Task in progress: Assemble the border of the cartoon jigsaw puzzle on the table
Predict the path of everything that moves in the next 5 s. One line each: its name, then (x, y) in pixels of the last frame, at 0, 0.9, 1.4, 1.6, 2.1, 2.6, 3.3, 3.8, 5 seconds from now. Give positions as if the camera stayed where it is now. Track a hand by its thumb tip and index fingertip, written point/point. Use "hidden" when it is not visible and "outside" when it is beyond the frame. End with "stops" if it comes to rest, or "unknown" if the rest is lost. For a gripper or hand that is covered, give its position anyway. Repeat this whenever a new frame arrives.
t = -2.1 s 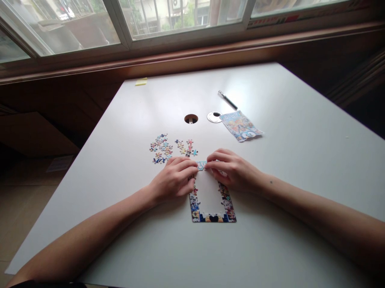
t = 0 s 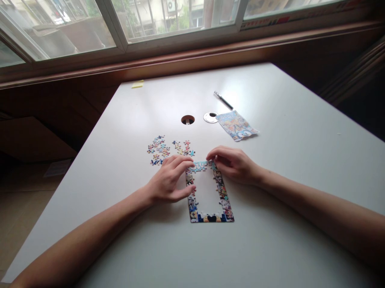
left hand: (193, 186)/(195, 169) (149, 141)/(152, 141) (150, 143)/(155, 138) (148, 143)/(152, 135) (150, 143)/(155, 139) (149, 143)/(155, 140) (165, 160)/(170, 160) (163, 160)/(169, 163) (162, 146)/(166, 144)
right hand: (218, 162)/(209, 161) (220, 156)/(219, 155) (222, 154)/(220, 154) (223, 156)/(220, 155) (222, 157)/(218, 154) stops

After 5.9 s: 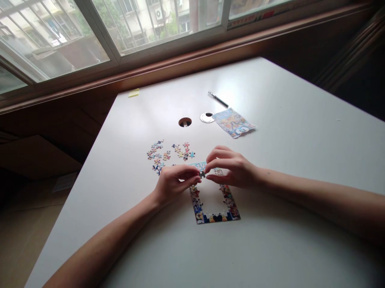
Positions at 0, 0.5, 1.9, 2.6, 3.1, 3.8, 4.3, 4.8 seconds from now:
teal jigsaw piece: (202, 174) (198, 170) (205, 174) (204, 171) (204, 172) (204, 172) (200, 173) (167, 152)
left hand: (200, 180)/(200, 175) (196, 176)/(200, 170) (197, 186)/(204, 180) (198, 186)/(206, 178) (199, 188)/(207, 179) (199, 187)/(207, 180) (195, 178)/(200, 175) (164, 153)/(169, 151)
right hand: (209, 176)/(208, 174) (214, 165)/(213, 165) (213, 176)/(207, 173) (215, 168)/(214, 166) (215, 169)/(214, 166) (215, 168)/(215, 165) (212, 178)/(208, 171) (216, 161)/(211, 157)

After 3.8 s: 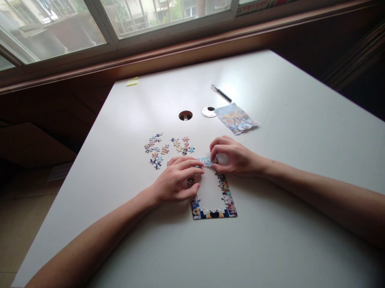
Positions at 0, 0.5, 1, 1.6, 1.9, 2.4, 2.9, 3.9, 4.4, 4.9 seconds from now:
teal jigsaw piece: (203, 168) (199, 169) (165, 146) stops
blue patterned jigsaw piece: hidden hidden hidden (159, 160) (161, 158) (201, 170) (201, 172) (204, 167) (208, 168) (208, 173)
left hand: (197, 184)/(205, 176) (193, 174)/(199, 171) (162, 147)/(167, 145) (159, 157)/(158, 159) (161, 158)/(159, 160) (198, 173)/(201, 171) (199, 174)/(195, 164) (196, 180)/(205, 173) (198, 183)/(209, 173) (197, 188)/(209, 177)
right hand: (215, 164)/(214, 161) (211, 174)/(207, 168) (216, 157)/(211, 153) (216, 156)/(212, 154) (217, 155)/(213, 153) (209, 176)/(205, 171) (207, 175)/(203, 170) (217, 162)/(217, 162) (214, 164)/(217, 165) (212, 173)/(210, 174)

